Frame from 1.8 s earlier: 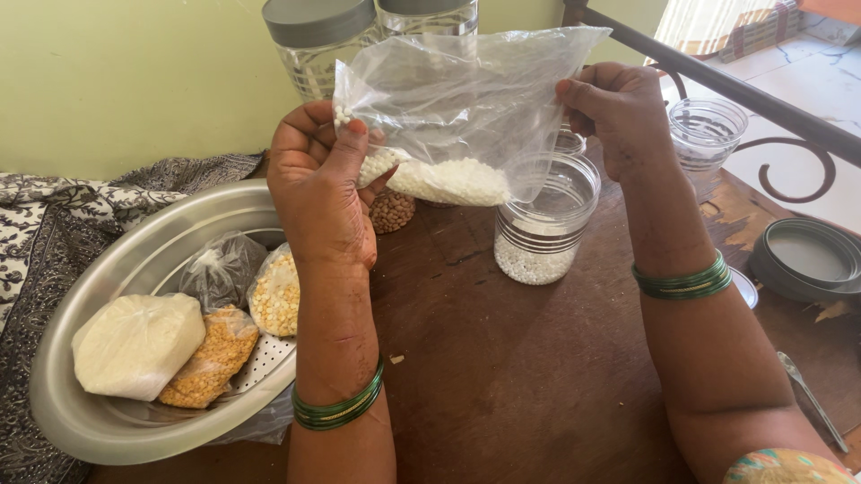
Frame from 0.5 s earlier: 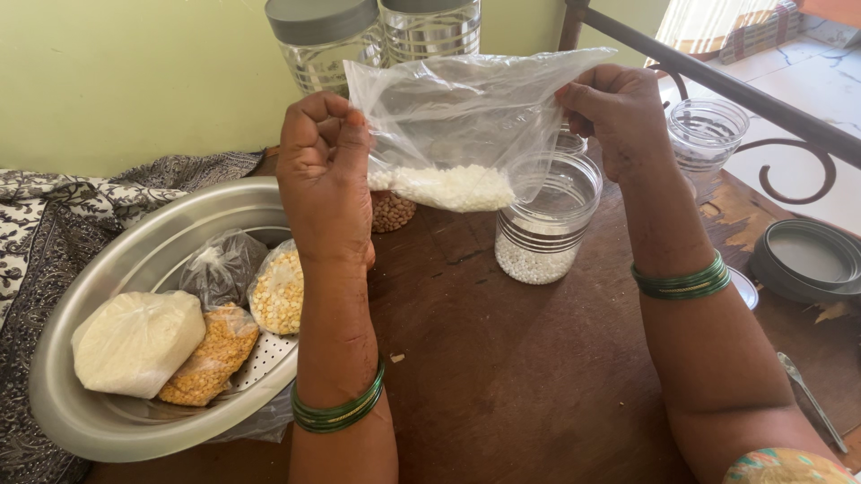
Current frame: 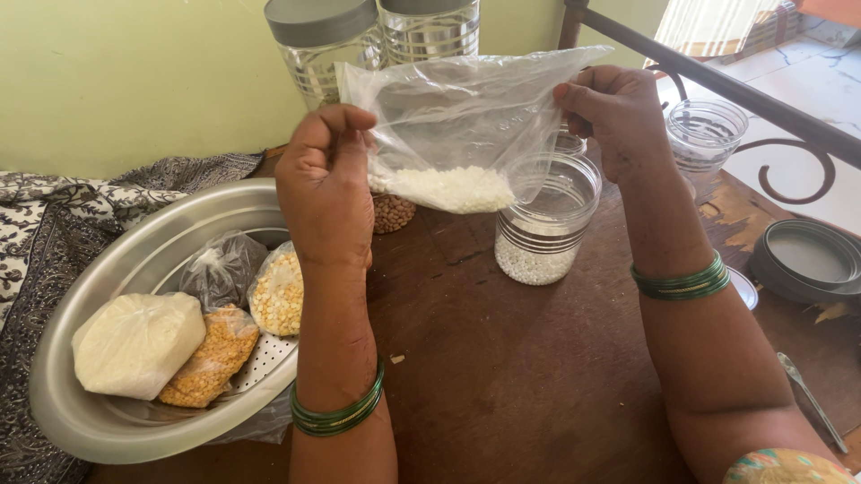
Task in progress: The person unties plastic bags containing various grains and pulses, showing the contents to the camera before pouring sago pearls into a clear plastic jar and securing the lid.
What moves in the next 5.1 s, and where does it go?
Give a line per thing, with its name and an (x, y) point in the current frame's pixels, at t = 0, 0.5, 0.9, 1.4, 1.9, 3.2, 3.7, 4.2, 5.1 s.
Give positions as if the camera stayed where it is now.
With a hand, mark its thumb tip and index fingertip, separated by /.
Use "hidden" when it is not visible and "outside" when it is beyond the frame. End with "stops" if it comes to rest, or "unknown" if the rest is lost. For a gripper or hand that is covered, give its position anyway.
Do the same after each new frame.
clear plastic sago bag: (460, 130) (459, 126) (457, 122) (461, 116) (465, 117) (469, 116) (473, 110) (473, 101) (474, 102)
left hand: (360, 129)/(367, 115) (360, 137)/(365, 118) (355, 138)/(363, 123) (370, 144)/(366, 104) (364, 133)/(366, 115) (372, 133)/(375, 107) stops
right hand: (562, 89)/(567, 99) (564, 86)/(569, 98) (566, 81)/(570, 92) (571, 78)/(575, 88) (573, 79)/(578, 87) (581, 81)/(585, 88) stops

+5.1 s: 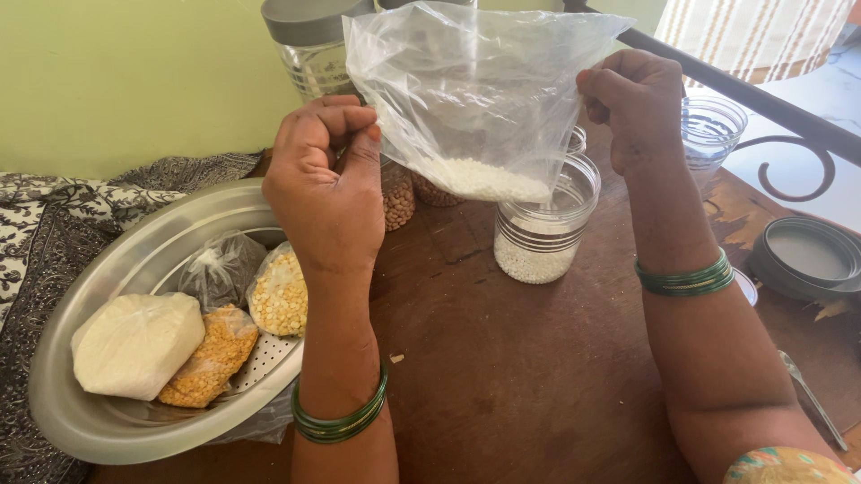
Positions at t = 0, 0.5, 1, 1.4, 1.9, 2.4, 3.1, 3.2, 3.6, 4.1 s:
left hand: (373, 126)/(369, 121) (380, 131)/(366, 108) (368, 127)/(357, 108) (369, 142)/(357, 118) (377, 135)/(345, 143) (374, 132)/(344, 128) (399, 132)/(391, 113) (398, 133)/(387, 114) (390, 135)/(394, 124) (392, 136)/(370, 129)

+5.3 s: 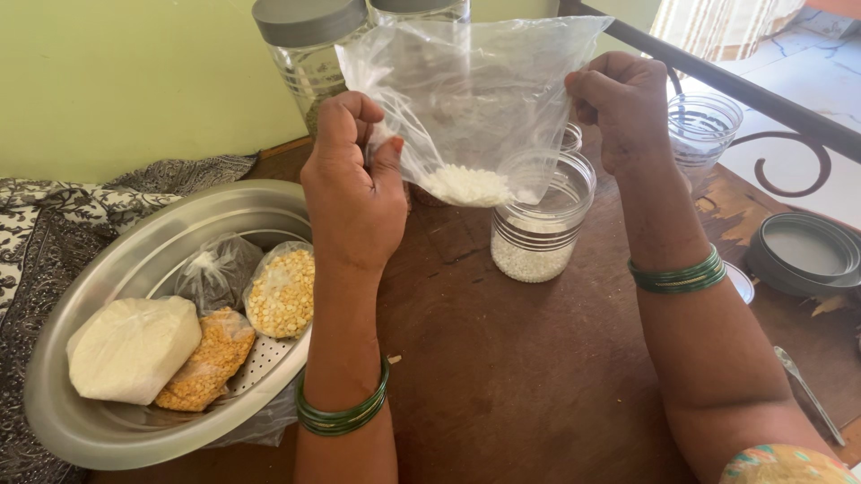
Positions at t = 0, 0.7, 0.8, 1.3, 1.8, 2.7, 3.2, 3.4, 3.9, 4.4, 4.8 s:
clear plastic sago bag: (474, 105) (473, 108) (474, 108) (469, 103) (475, 107) (472, 100) (470, 95) (473, 101) (472, 93) (475, 90) (481, 85)
left hand: (396, 133)/(375, 114) (383, 151)/(356, 107) (384, 149)/(354, 108) (385, 140)/(358, 133) (397, 144)/(387, 137) (376, 139)/(381, 124) (361, 118)/(358, 117) (369, 123)/(362, 120) (362, 132)/(364, 119) (358, 130)/(371, 125) (375, 128)/(371, 79)

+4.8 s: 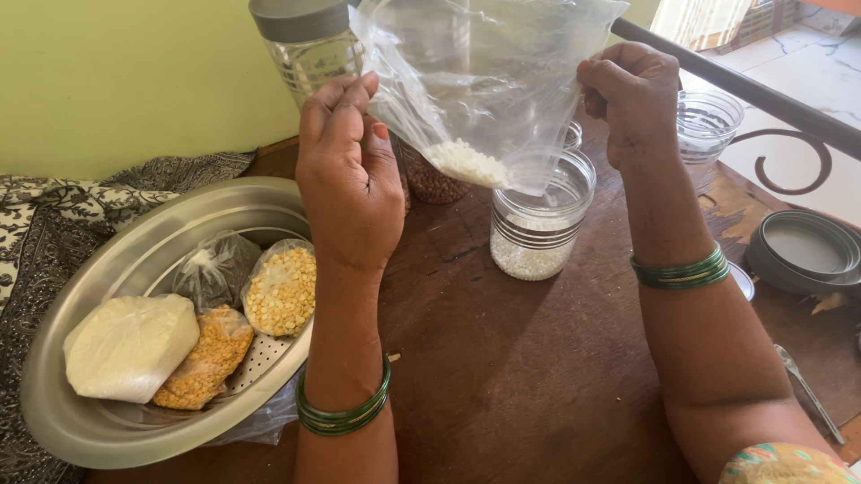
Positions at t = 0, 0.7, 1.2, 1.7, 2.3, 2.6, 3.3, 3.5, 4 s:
clear plastic sago bag: (484, 81) (486, 79) (489, 78) (496, 76) (521, 79) (531, 79) (514, 74) (507, 67) (499, 88)
left hand: (378, 123)/(373, 74) (394, 134)/(371, 60) (396, 135)/(372, 60) (409, 138)/(390, 65) (441, 145)/(429, 59) (462, 148)/(446, 66) (456, 144)/(419, 54) (457, 144)/(430, 55) (373, 228)/(336, 138)
right hand: (585, 66)/(587, 73) (590, 66)/(591, 70) (593, 65)/(594, 70) (599, 67)/(595, 72) (607, 73)/(604, 74) (605, 75)/(605, 73) (601, 79)/(592, 64) (585, 78)/(582, 45) (602, 72)/(607, 65)

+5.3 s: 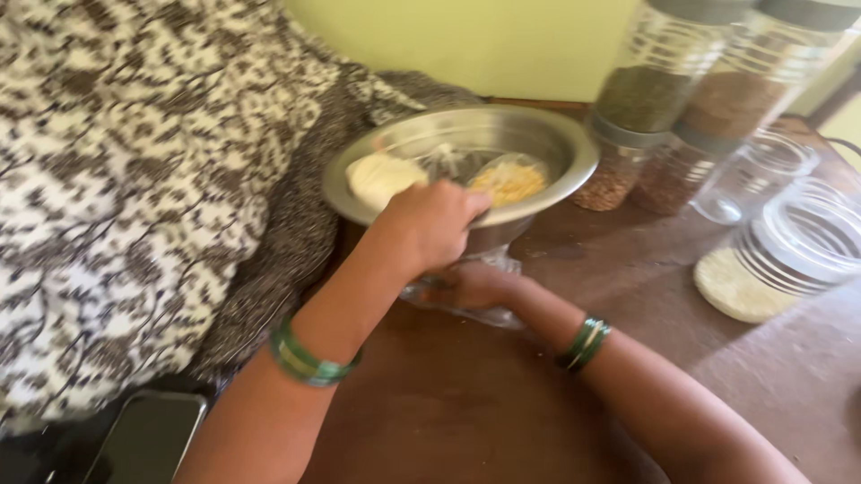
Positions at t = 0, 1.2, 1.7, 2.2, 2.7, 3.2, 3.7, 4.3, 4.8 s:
clear plastic sago bag: (471, 298) (433, 275) stops
clear striped jar with sago pearls: (780, 255) (780, 255) (780, 255) (780, 255) (750, 228) (742, 222) (740, 222) (726, 253) (723, 247)
grey screw-on jar lid: hidden outside outside outside outside (797, 171) (786, 181) (768, 213) (760, 209)
steel colander bowl holding grain packets: (460, 169) (402, 171) stops
left hand: (454, 221)/(475, 213) (747, 379)/(800, 332) (797, 387)/(840, 349) (724, 306)/(717, 282) (685, 271)/(667, 233) (681, 264)/(674, 225) (689, 272)/(675, 218) (719, 311)/(683, 193) (719, 305)/(684, 195)
right hand: (424, 297)/(420, 288) outside outside outside (849, 307)/outside (772, 218)/(778, 146) (765, 235)/(760, 156) (764, 278)/(709, 167) (762, 274)/(712, 169)

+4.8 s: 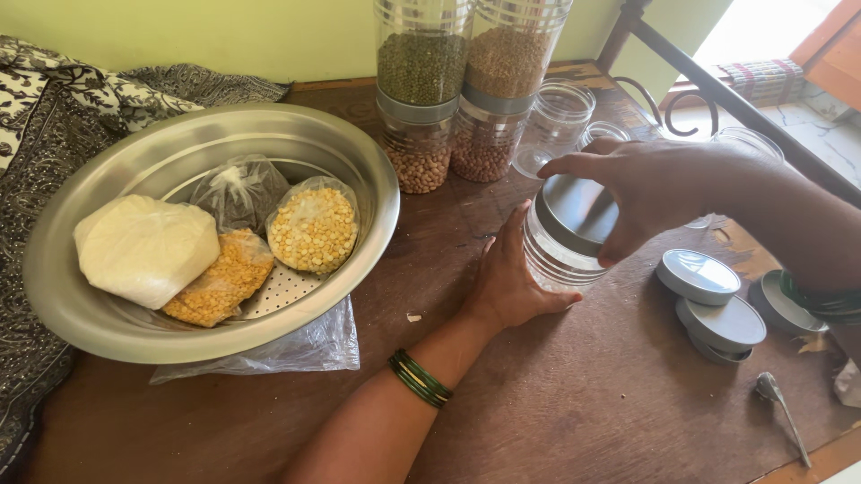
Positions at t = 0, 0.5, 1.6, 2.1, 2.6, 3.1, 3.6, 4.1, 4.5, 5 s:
right hand: (603, 270)/(539, 170) (624, 264)/(530, 172) (568, 248)/(575, 160) (612, 272)/(537, 179) (620, 275)/(534, 170) (567, 241)/(580, 171) (584, 265)/(551, 165) (607, 270)/(540, 173) (546, 227)/(579, 164) (608, 275)/(533, 178)

